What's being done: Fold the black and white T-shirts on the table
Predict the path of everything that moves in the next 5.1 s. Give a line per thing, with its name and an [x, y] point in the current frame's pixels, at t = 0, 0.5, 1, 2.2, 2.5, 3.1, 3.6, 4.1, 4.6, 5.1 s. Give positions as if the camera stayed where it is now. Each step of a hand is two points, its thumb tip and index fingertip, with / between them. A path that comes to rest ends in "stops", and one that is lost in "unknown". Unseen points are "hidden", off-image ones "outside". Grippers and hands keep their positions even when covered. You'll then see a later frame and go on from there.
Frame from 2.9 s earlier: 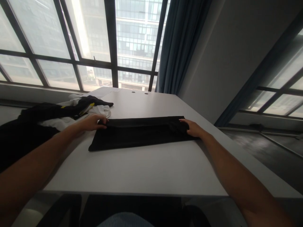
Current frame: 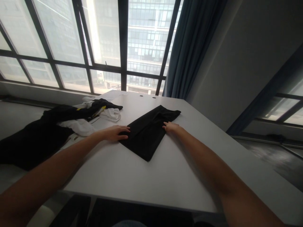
black Nike T-shirt: [149, 131] [143, 131] [155, 129] [157, 133] [157, 132] [156, 134] [154, 130] [153, 129] [153, 130] [153, 137]
left hand: [128, 138]/[131, 133] [126, 141]/[128, 134] [138, 143]/[141, 139] [140, 142]/[140, 142] [140, 140]/[140, 141] [141, 140]/[139, 138] [141, 138]/[140, 128] [138, 138]/[137, 129] [141, 143]/[142, 133] [139, 145]/[139, 138]
right hand: [158, 127]/[161, 123] [146, 126]/[150, 121] [170, 131]/[168, 128] [179, 146]/[172, 141] [176, 144]/[175, 144] [175, 141]/[174, 141] [169, 139]/[166, 129] [169, 138]/[165, 131] [169, 137]/[168, 131] [166, 137]/[166, 130]

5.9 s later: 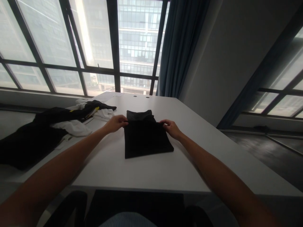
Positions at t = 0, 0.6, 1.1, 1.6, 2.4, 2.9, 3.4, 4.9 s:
left hand: [129, 124]/[126, 123] [131, 132]/[132, 128] [129, 127]/[130, 126] [128, 129]/[129, 128] [141, 142]/[141, 132] [145, 144]/[145, 134] [131, 141]/[133, 131] [130, 128]/[129, 125]
right hand: [161, 126]/[158, 124] [155, 132]/[153, 127] [155, 133]/[155, 128] [154, 133]/[154, 128] [147, 139]/[147, 130] [144, 139]/[144, 131] [155, 133]/[155, 127] [157, 130]/[157, 124]

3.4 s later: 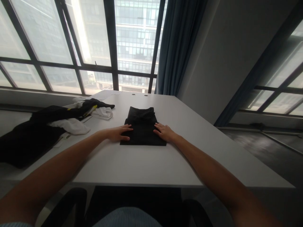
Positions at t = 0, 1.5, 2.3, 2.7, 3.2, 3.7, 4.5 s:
black Nike T-shirt: [143, 127] [141, 128] [139, 131] [137, 128] [140, 129] [136, 132] [147, 135]
left hand: [130, 138]/[132, 129] [129, 126]/[127, 123] [126, 135]/[127, 134] [142, 136]/[143, 130] [136, 141]/[138, 130] [131, 129]/[130, 124] [142, 142]/[142, 131]
right hand: [153, 130]/[153, 125] [156, 127]/[156, 122] [154, 129]/[152, 124] [148, 130]/[147, 123] [145, 137]/[147, 128] [146, 134]/[144, 128] [148, 129]/[151, 127]

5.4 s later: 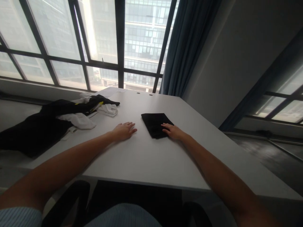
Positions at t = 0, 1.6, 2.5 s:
black Nike T-shirt: [157, 125] hidden [220, 130]
black T-shirt with yellow and white print: [97, 103] [96, 102] [140, 126]
left hand: [137, 129]/[136, 125] [103, 105]/[95, 103] [139, 140]/[144, 128]

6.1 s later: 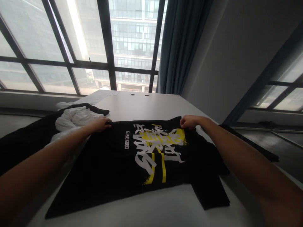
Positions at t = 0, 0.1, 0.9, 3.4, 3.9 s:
black T-shirt with yellow and white print: [144, 159] [144, 161] [141, 153] [149, 139] [150, 139]
left hand: [111, 126]/[111, 121] [110, 125]/[110, 122] [123, 126]/[121, 120] [98, 130]/[100, 135] [99, 155]/[97, 148]
right hand: [181, 128]/[181, 127] [181, 125]/[183, 125] [165, 128]/[168, 122] [192, 137]/[192, 132] [195, 149]/[196, 147]

